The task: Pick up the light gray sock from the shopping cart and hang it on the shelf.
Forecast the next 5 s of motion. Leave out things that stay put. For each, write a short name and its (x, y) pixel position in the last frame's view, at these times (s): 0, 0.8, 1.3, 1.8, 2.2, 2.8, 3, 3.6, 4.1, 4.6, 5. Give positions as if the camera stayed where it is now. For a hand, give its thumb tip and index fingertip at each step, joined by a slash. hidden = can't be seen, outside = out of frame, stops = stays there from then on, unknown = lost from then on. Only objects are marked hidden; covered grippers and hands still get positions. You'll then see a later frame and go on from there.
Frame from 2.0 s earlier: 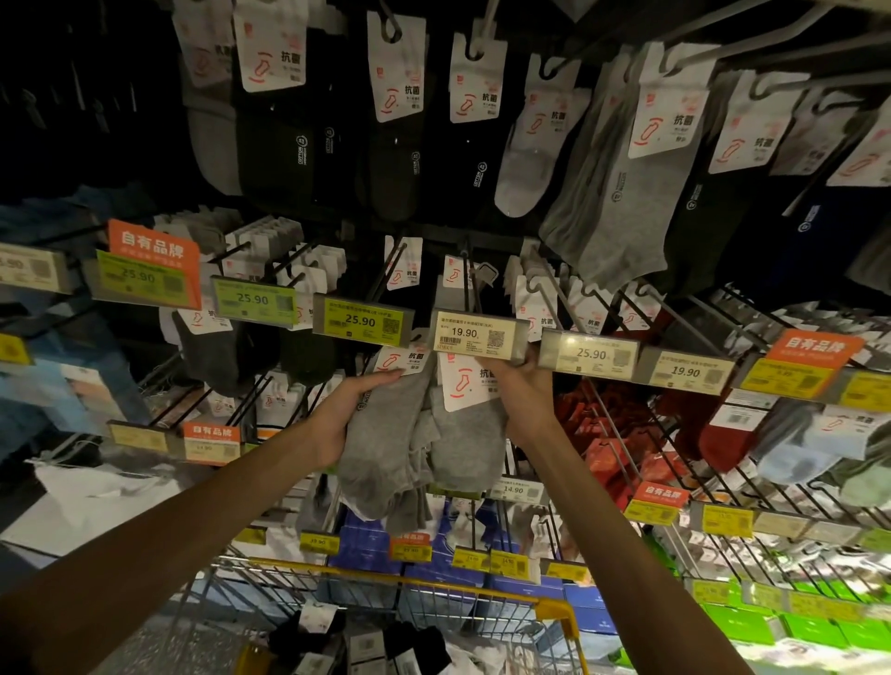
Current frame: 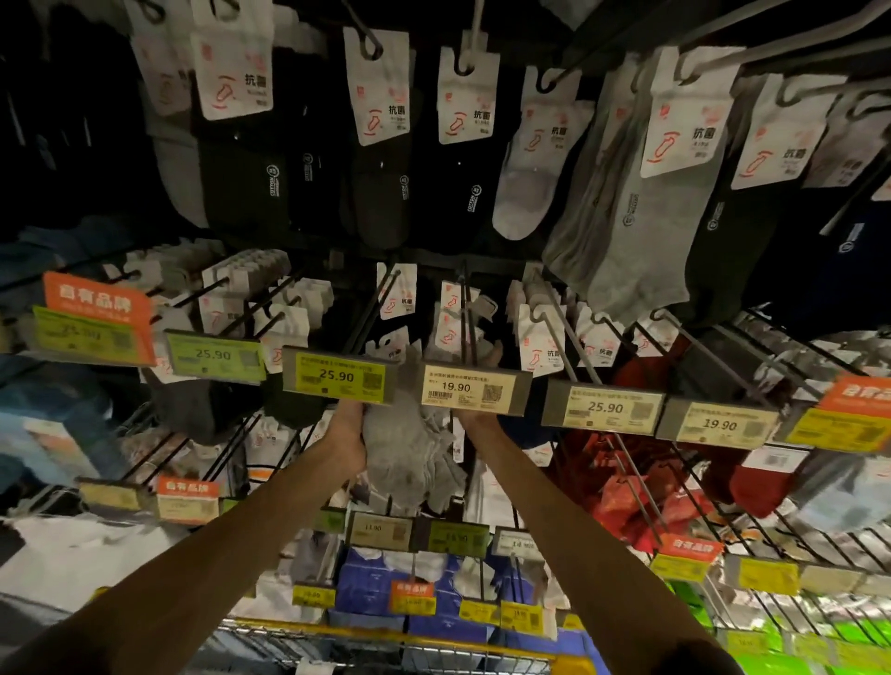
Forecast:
light gray ankle sock pack: (404, 431) (409, 484) (414, 525) (429, 615) (532, 551) (828, 323) (841, 294) (847, 296) (815, 288) (824, 280) (814, 283)
light gray ankle sock pack: hidden hidden hidden (365, 637) (437, 605) (715, 364) (722, 353) (731, 337) (699, 319) (694, 324) (691, 328)

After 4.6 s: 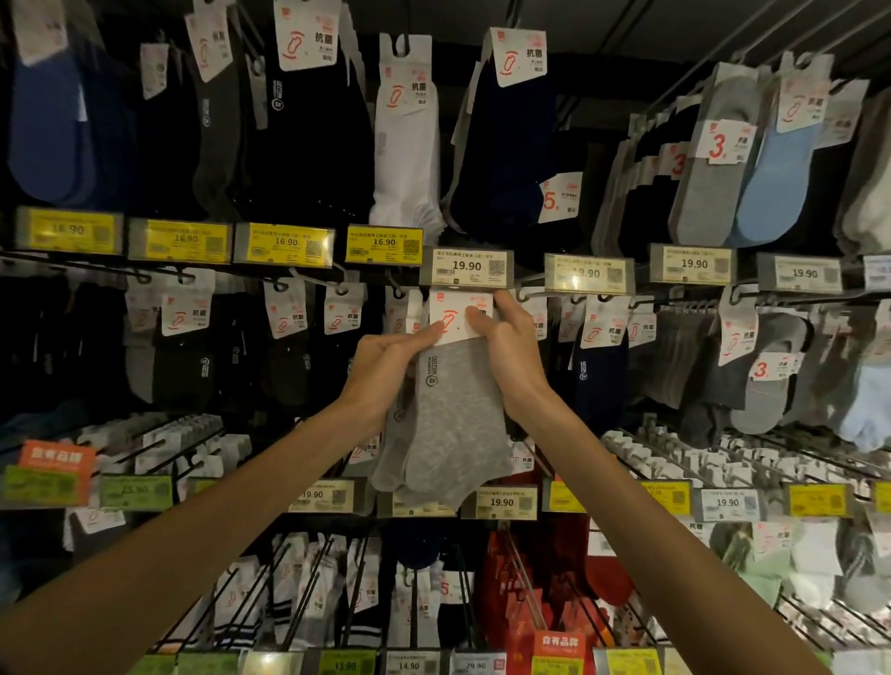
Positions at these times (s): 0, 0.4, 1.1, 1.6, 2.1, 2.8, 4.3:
light gray ankle sock pack: (459, 397) (465, 399) (458, 395) (466, 394) (450, 395) (462, 374) hidden
light gray ankle sock pack: (397, 425) (400, 427) (392, 428) (402, 426) (389, 430) (397, 421) (451, 395)
left hand: (444, 325)/(453, 338) (448, 326)/(454, 341) (446, 322)/(451, 338) (450, 327)/(454, 338) (443, 321)/(446, 333) (409, 362)/(409, 366) (458, 322)/(439, 299)
right hand: (471, 309)/(464, 281) (474, 291)/(478, 269) (479, 285)/(485, 261) (460, 284)/(472, 260) (471, 288)/(476, 272) (469, 330)/(482, 312) (468, 290)/(468, 269)

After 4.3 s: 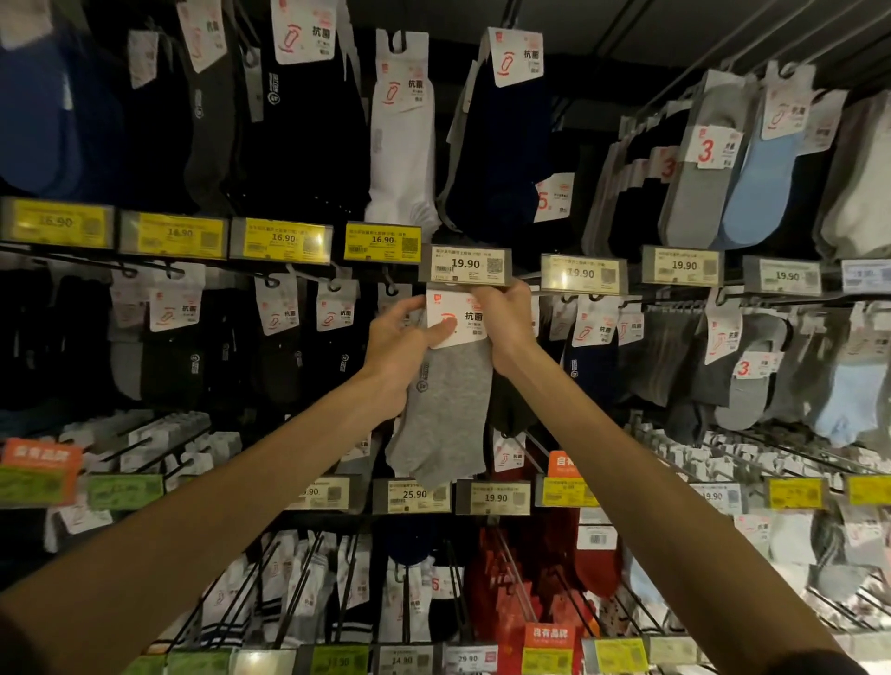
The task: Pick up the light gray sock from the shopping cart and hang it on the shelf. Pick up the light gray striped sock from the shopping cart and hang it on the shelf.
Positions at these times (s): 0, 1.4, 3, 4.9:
light gray ankle sock pack: (448, 392) (445, 384) (436, 371) hidden
left hand: (456, 321)/(436, 297) (435, 338)/(429, 291) (443, 343)/(438, 302) outside
right hand: (465, 288)/(466, 268) (440, 331)/(469, 282) (435, 349)/(443, 305) outside

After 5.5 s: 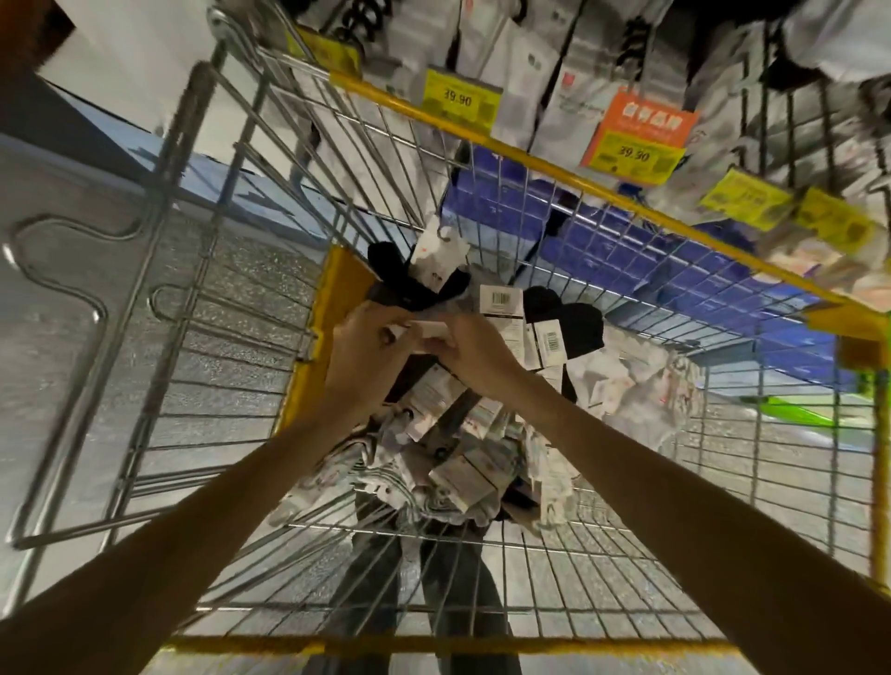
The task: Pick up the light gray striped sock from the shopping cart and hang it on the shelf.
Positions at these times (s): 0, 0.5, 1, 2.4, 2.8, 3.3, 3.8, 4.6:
light gray crew sock pack: (466, 480) (466, 480) (466, 480) (465, 476) (508, 446) (499, 407) (592, 403) hidden
light gray striped sock pack: (415, 341) (425, 407) (394, 393) (367, 331) (382, 338) (461, 304) (528, 329) hidden
light gray striped sock pack: (432, 397) (432, 397) (432, 397) (385, 384) (406, 397) (488, 323) (574, 311) hidden
black sock pack with white label: (503, 317) (503, 317) (498, 320) (521, 346) stops
left hand: (419, 320)/(422, 314) (447, 386)/(449, 374) (410, 383)/(361, 311) (411, 360)/(398, 348) (427, 372)/(410, 357) (491, 347)/(493, 367) (599, 356)/(594, 336) unknown
right hand: (421, 338)/(429, 339) (472, 314)/(453, 327) (466, 364)/(508, 308) (443, 512)/(441, 475) (529, 433)/(496, 412) (552, 334)/(541, 278) (665, 282)/(661, 278) unknown

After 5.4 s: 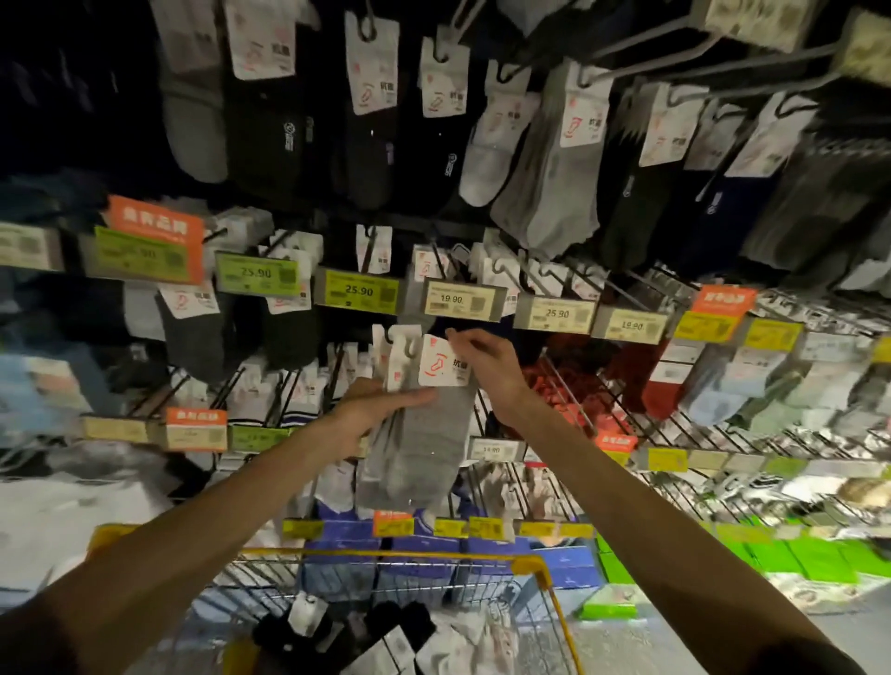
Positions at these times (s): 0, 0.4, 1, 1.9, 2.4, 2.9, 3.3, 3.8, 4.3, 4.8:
light gray crew sock pack: (429, 422) (435, 396) (434, 392) (428, 387) (431, 364) (428, 326) (423, 319) stops
light gray striped sock pack: (377, 383) (388, 354) (395, 351) (383, 345) (332, 348) (328, 358) (357, 402) (321, 541) (318, 515) (331, 502)
light gray striped sock pack: (397, 379) (405, 350) (412, 351) (400, 344) (373, 395) (366, 402) (385, 458) (364, 579) (359, 525) (371, 502)
left hand: (436, 396)/(428, 390) (449, 376)/(435, 371) (451, 382)/(445, 369) (434, 364)/(431, 359) (379, 358)/(377, 370) (376, 366)/(373, 378) (401, 417)/(392, 445) (362, 548)/(358, 555) (350, 502)/(348, 507) (358, 477)/(357, 480)
right hand: (450, 338)/(447, 350) (452, 322)/(452, 314) (450, 324)/(453, 312) (455, 324)/(453, 311) (449, 314)/(454, 306) (441, 314)/(438, 313) (403, 425)/(409, 419) (381, 552)/(394, 546) (369, 494)/(375, 486) (376, 471)/(374, 469)

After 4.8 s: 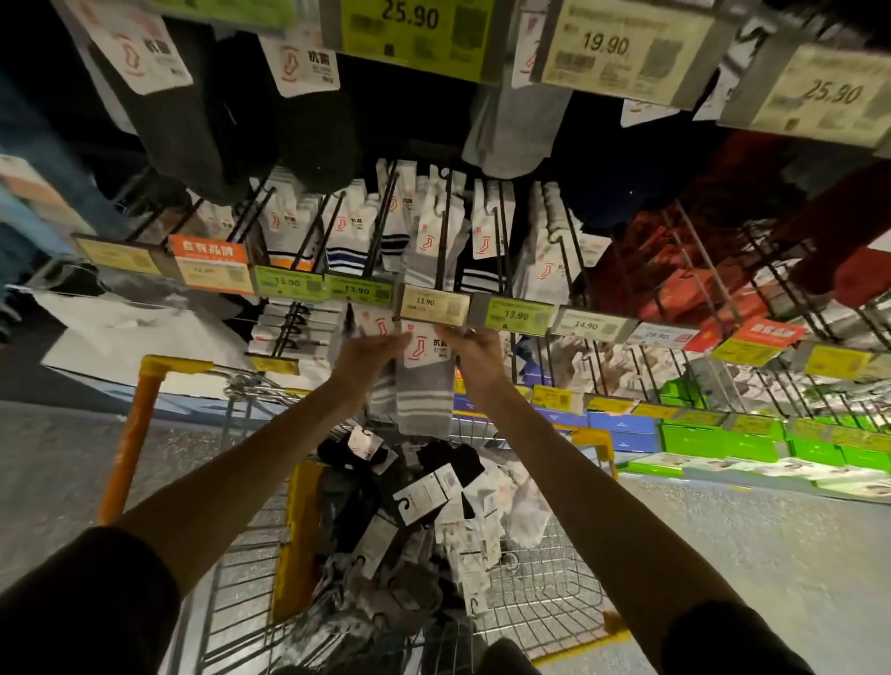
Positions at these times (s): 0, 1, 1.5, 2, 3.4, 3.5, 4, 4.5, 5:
light gray striped sock pack: (380, 365) (384, 364) (385, 368) (436, 396) (432, 290) (431, 284) (433, 262) stops
light gray striped sock pack: (426, 373) (433, 341) (439, 276) (431, 259) hidden hidden hidden hidden hidden
left hand: (411, 339)/(410, 343) (396, 302)/(393, 310) (400, 348)/(395, 328) (426, 392)/(439, 385) unknown
right hand: (434, 334)/(431, 331) (448, 328)/(450, 319) (447, 326)/(441, 329) (445, 380)/(445, 365) unknown

